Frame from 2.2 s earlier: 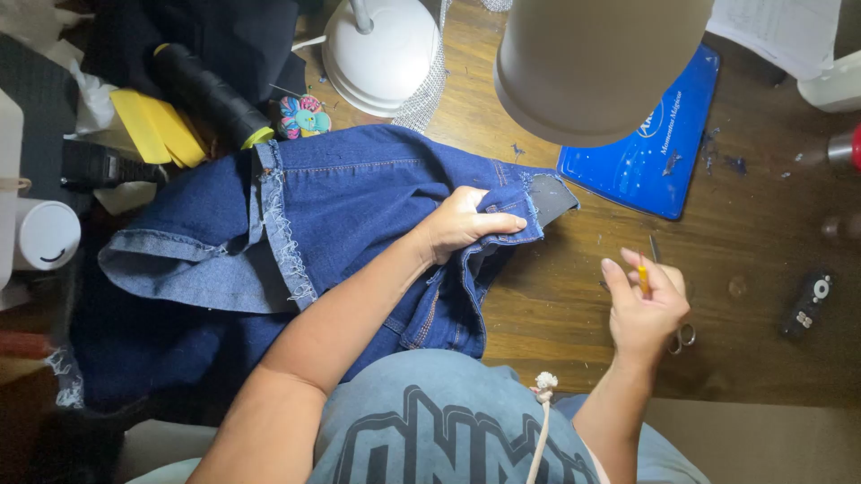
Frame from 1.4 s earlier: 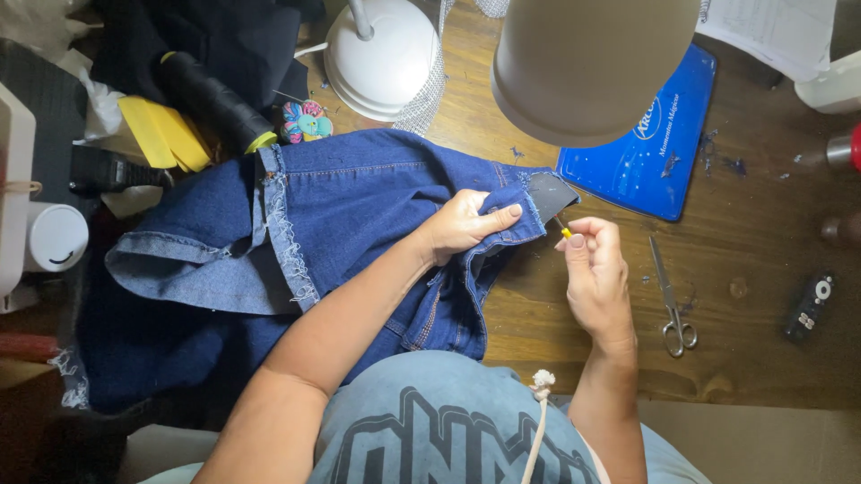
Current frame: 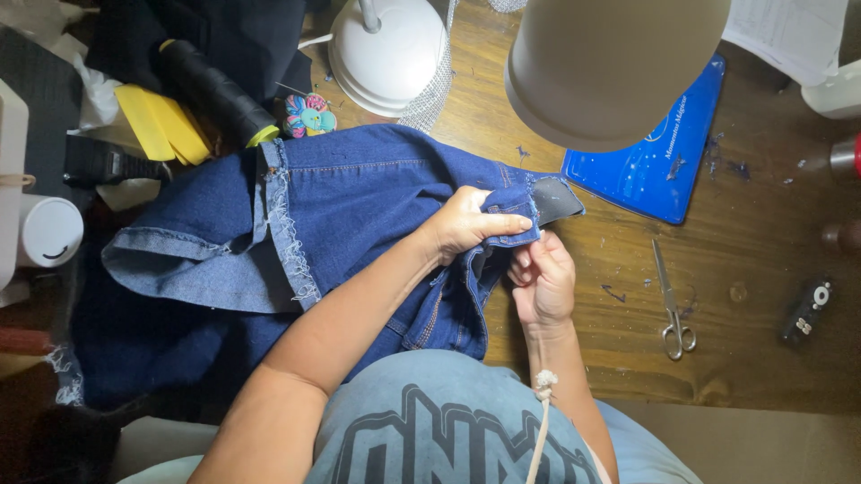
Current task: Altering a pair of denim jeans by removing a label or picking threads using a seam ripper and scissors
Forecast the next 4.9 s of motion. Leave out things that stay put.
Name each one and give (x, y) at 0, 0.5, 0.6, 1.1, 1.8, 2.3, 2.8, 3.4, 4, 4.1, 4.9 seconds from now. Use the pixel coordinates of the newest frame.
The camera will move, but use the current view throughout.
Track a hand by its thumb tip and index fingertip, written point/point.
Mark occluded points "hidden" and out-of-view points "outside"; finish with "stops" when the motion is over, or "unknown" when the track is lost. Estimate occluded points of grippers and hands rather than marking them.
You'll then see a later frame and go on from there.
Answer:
yellow seam ripper: (542, 237) (614, 241) (569, 237) (554, 236) (664, 241) (556, 246) (545, 246) (542, 235) (574, 234) (557, 246) (547, 246)
right hand: (536, 235)/(534, 244) (618, 238)/(620, 239) (567, 235)/(571, 232) (554, 236)/(557, 234) (680, 241)/(657, 240) (554, 244)/(561, 245) (548, 241)/(547, 239) (543, 229)/(536, 230) (580, 234)/(576, 235) (556, 247)/(561, 242) (546, 245)/(548, 243)

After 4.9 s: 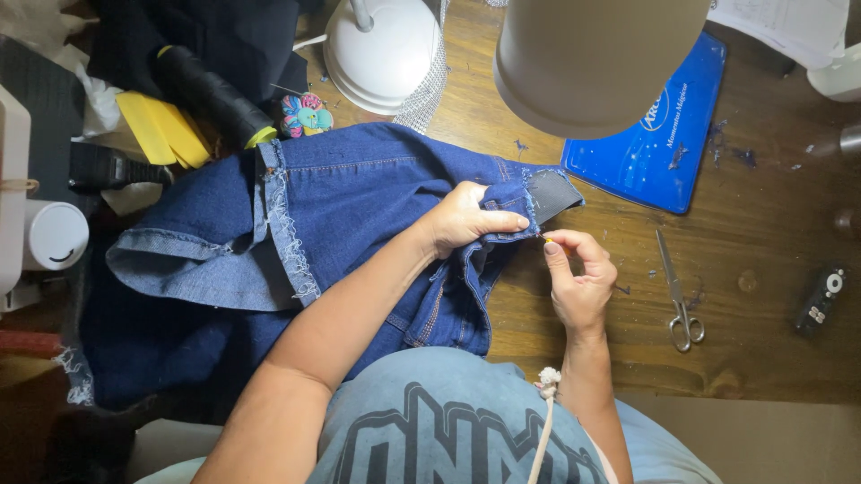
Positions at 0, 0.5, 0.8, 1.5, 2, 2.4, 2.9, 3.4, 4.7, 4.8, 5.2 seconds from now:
yellow seam ripper: (548, 241) (592, 232) (558, 236) (556, 216) (543, 222) (547, 225) (556, 217) (595, 240) (556, 212) stops
left hand: (532, 226)/(526, 217) (538, 218)/(533, 213) (534, 197)/(533, 202) (531, 199)/(531, 204) (525, 204)/(523, 211) (529, 205)/(526, 212) (538, 206)/(532, 209) (534, 203)/(529, 205) (549, 201)/(548, 192) stops
right hand: (546, 239)/(548, 237) (589, 231)/(589, 223) (529, 222)/(548, 215) (555, 215)/(565, 215) (549, 220)/(546, 222) (548, 224)/(545, 230) (536, 203)/(543, 201) (577, 229)/(577, 238) (558, 209)/(558, 209) stops

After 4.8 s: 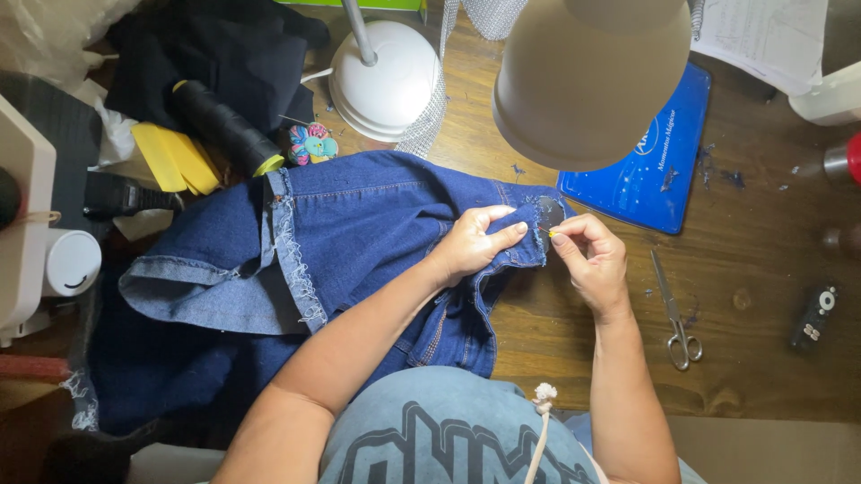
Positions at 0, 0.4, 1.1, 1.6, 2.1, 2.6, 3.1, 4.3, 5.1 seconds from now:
yellow seam ripper: (552, 234) (553, 235) (540, 237) (538, 234) (558, 242) (580, 249) (595, 245) (562, 247) (547, 248)
left hand: (545, 223)/(545, 216) (544, 224)/(544, 216) (538, 226)/(537, 219) (535, 224)/(528, 217) (529, 225)/(527, 237) (533, 228)/(528, 239) (523, 226)/(519, 243) (531, 228)/(527, 241) (538, 241)/(534, 239)
right hand: (554, 231)/(554, 231) (554, 234)/(554, 233) (535, 232)/(530, 235) (542, 233)/(534, 236) (530, 239)/(541, 232) (556, 238)/(563, 229) (573, 226)/(563, 232) (557, 248)/(561, 244) (549, 247)/(545, 247)

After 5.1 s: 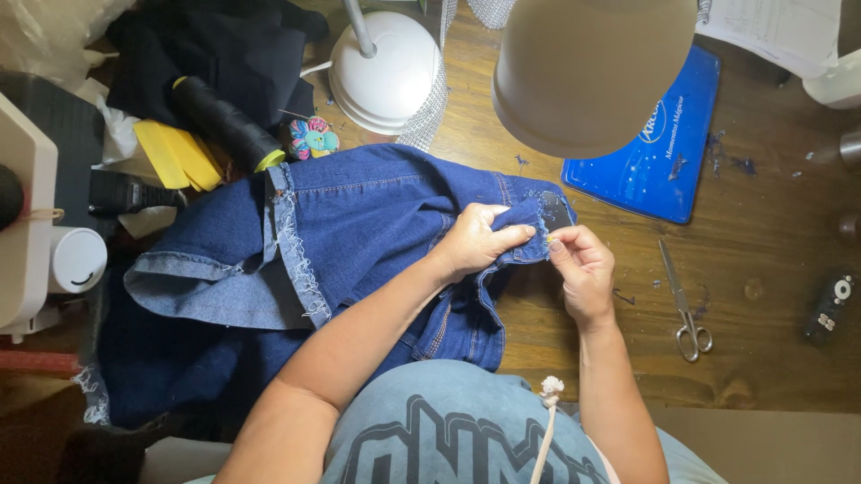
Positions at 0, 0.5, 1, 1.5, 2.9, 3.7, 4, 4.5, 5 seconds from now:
yellow seam ripper: (550, 238) (590, 233) (558, 248) (612, 282) (566, 248) (618, 244) (612, 240) (613, 258) (625, 263)
metal scissors: (682, 305) (682, 305) (682, 305) (682, 305) (682, 305) (682, 305) (682, 305) (682, 305) (674, 333)
left hand: (541, 231)/(537, 230) (539, 233)/(533, 238) (529, 216)/(524, 233) (537, 220)/(528, 233) (537, 230)/(526, 234) (539, 238)/(526, 235) (533, 238)/(523, 235) (542, 215)/(533, 221) (553, 219)/(545, 217)
right hand: (553, 237)/(548, 237) (609, 230)/(596, 233) (541, 235)/(545, 237) (578, 264)/(593, 261) (558, 238)/(553, 244) (577, 238)/(593, 223) (592, 217)/(585, 220) (607, 259)/(624, 250) (661, 367)/(675, 347)

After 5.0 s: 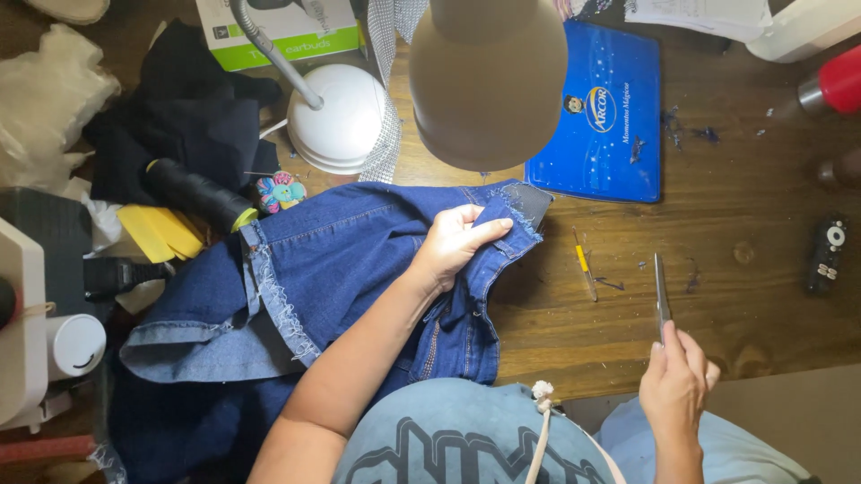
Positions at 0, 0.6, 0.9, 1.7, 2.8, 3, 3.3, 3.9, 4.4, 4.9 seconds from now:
blue denim shorts: (323, 309) (349, 304) stops
metal scissors: (663, 312) (607, 349) (565, 273) (560, 264) (553, 262) (551, 260) (550, 265) (551, 256) (656, 260) (660, 270)
left hand: (509, 225)/(504, 224) (516, 228)/(476, 238) (511, 233)/(504, 233) (508, 232)/(502, 232) (510, 237)/(507, 232) (507, 240)/(503, 236) (510, 239)/(506, 234) (514, 240)/(510, 232) (522, 242)/(518, 230) (532, 285)/(532, 263)
right hand: (659, 348)/(668, 325) (595, 398)/(605, 359) (553, 315)/(575, 280) (554, 295)/(569, 274) (545, 294)/(560, 269) (544, 291)/(557, 270) (536, 294)/(543, 283) (542, 280)/(559, 262) (637, 262)/(622, 274) (656, 298)/(672, 279)

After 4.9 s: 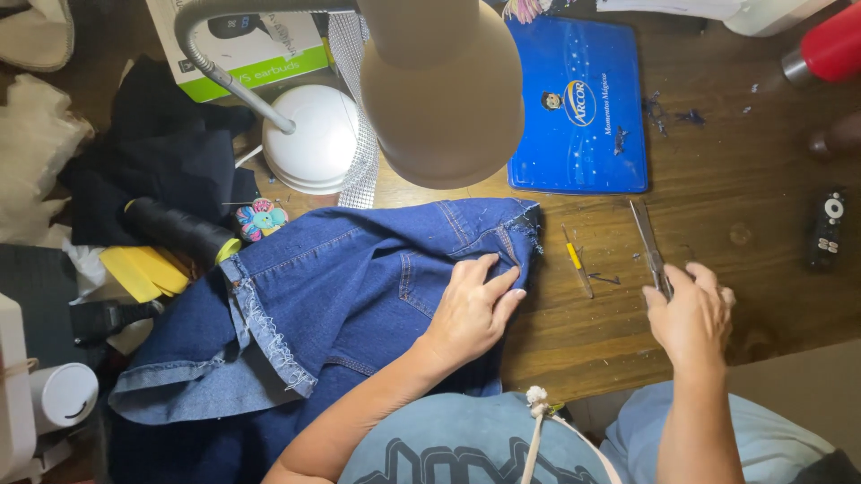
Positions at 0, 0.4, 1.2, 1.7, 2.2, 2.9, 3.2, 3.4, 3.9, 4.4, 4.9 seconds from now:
blue denim shorts: (327, 336) (330, 339) (326, 367) (321, 363) (391, 377) (406, 384) (397, 352) (392, 340) (412, 321) (421, 319) (422, 317)
left hand: (519, 293)/(518, 271) (495, 276)/(458, 286) (479, 400)/(445, 340) (449, 283)/(433, 263) (461, 243)/(454, 258) (522, 263)/(509, 265) (493, 216)/(491, 230) (499, 214)/(499, 227) (511, 210)/(524, 214) (517, 189)/(515, 205) (525, 245)/(531, 225)
right hand: (651, 292)/(666, 271) (512, 245)/(528, 219) (502, 303)/(557, 232) (569, 282)/(612, 250) (590, 255)/(605, 250) (556, 283)/(590, 257) (526, 258)/(564, 206) (466, 324)/(453, 256) (526, 239)/(543, 190) (543, 233)/(558, 210) (610, 253)/(617, 243)

